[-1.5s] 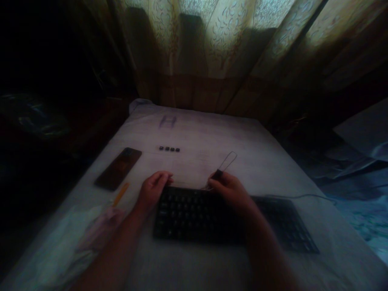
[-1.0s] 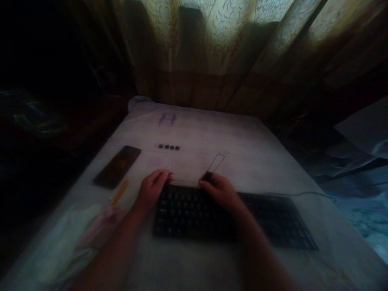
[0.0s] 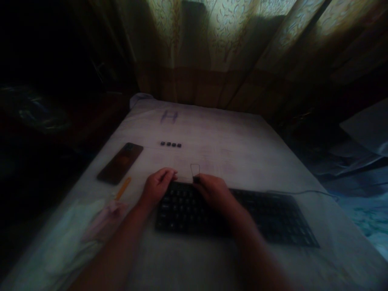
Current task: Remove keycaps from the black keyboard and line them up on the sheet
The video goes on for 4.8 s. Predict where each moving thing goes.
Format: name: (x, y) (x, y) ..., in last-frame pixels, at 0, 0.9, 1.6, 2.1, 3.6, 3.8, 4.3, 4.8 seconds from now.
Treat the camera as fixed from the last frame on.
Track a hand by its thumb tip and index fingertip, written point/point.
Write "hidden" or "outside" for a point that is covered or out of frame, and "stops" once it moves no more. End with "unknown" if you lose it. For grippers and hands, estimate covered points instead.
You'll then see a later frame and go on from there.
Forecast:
wire keycap puller with black handle: (196, 179) (211, 171) (211, 170) (205, 172) hidden hidden hidden hidden
black keycap: hidden hidden hidden hidden (178, 176) (180, 178) (184, 181) (193, 175)
left hand: (174, 172)/(176, 174) (177, 175)/(180, 177) (184, 183)/(185, 179) (191, 190)/(192, 183) (177, 177)/(179, 172) (179, 178)/(182, 174) (182, 183)/(186, 178) (174, 171)/(178, 170)
right hand: (195, 185)/(193, 187) (202, 178)/(200, 180) (202, 175)/(200, 178) (196, 178)/(195, 180) (200, 191)/(195, 195) (192, 184)/(186, 179) (185, 186)/(182, 181) (197, 179)/(194, 176)

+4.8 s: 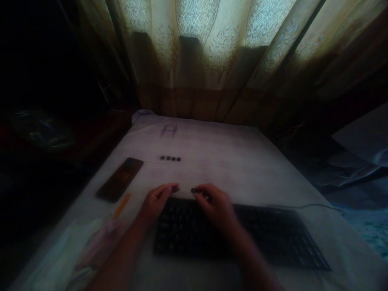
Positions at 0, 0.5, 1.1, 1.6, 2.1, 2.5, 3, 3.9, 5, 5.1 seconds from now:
black keycap: (193, 191) (192, 163) (184, 160) (183, 160) (183, 160) (183, 160) (183, 160) (184, 159) stops
left hand: (174, 187)/(178, 186) (163, 181)/(170, 183) (162, 181)/(170, 182) (163, 182)/(170, 183) (164, 182)/(170, 182) (164, 182)/(170, 182) stops
right hand: (197, 194)/(194, 192) (194, 165)/(192, 165) (186, 161)/(185, 160) (185, 161)/(185, 160) (185, 161)/(185, 160) (185, 161)/(184, 160) (185, 162)/(184, 160) (186, 161)/(185, 158) (207, 225)/(201, 222) (206, 230)/(200, 226)

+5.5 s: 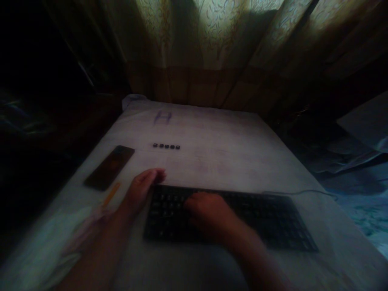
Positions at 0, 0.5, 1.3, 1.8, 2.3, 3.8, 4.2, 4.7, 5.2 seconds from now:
wire keycap puller with black handle: hidden (193, 207) (217, 172) (213, 174) (211, 176) (198, 184) (205, 180) (210, 177) (211, 174)
left hand: (156, 170)/(162, 171) (157, 171)/(162, 171) (160, 172)/(165, 173) (161, 173)/(165, 173) (163, 173)/(166, 173) (170, 181)/(174, 179) (170, 181)/(174, 180) (170, 182)/(175, 181) (173, 185)/(176, 182)
right hand: (194, 213)/(189, 213) (203, 211)/(199, 215) (208, 180)/(207, 176) (205, 181)/(205, 181) (204, 183)/(202, 180) (198, 189)/(195, 191) (200, 186)/(198, 190) (204, 183)/(202, 186) (203, 181)/(200, 183)

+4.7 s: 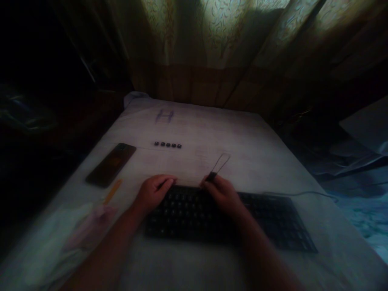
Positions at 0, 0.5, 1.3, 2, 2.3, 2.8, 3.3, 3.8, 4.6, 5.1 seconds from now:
wire keycap puller with black handle: (212, 176) (213, 173) (203, 180) (211, 181) (201, 190) (187, 204) hidden hidden hidden (187, 202)
black keycap: hidden hidden hidden (187, 184) (175, 178) (177, 179) (184, 185) (184, 186) (186, 146) (184, 146)
left hand: (172, 180)/(176, 180) (174, 183)/(178, 180) (188, 195)/(188, 190) (183, 191)/(186, 182) (175, 180)/(176, 175) (174, 181)/(177, 175) (182, 188)/(186, 182) (177, 185)/(180, 176) (153, 166)/(157, 163) (154, 167)/(158, 163)
right hand: (205, 182)/(203, 185) (204, 180)/(201, 182) (194, 187)/(191, 188) (199, 183)/(194, 181) (195, 194)/(184, 193) (193, 197)/(187, 201) (188, 189)/(184, 185) (191, 188)/(187, 187) (189, 148)/(186, 147) (187, 147)/(185, 146)

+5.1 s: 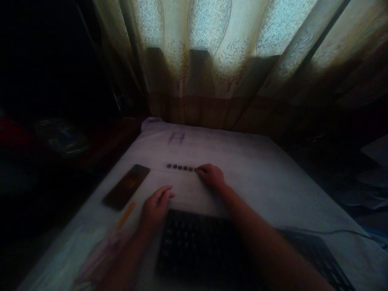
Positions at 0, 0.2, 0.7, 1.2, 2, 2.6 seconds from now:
wire keycap puller with black handle: (202, 233) (202, 233) (202, 233) (202, 233) (209, 212) (215, 197)
right hand: (199, 171)/(197, 169) (199, 171)/(197, 170) (199, 171)/(197, 169) (211, 186)/(206, 185) (209, 218)/(202, 219) (231, 210)/(221, 201)

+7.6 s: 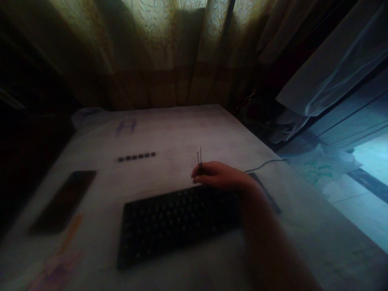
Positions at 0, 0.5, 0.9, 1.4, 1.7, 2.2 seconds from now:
wire keycap puller with black handle: (201, 169) (200, 169) (212, 152) (203, 160) (189, 172) (181, 178)
right hand: (195, 181)/(192, 180) (195, 181)/(192, 181) (199, 161)/(196, 168) (194, 169)/(195, 171) (183, 181)/(182, 183) (178, 188)/(175, 189)

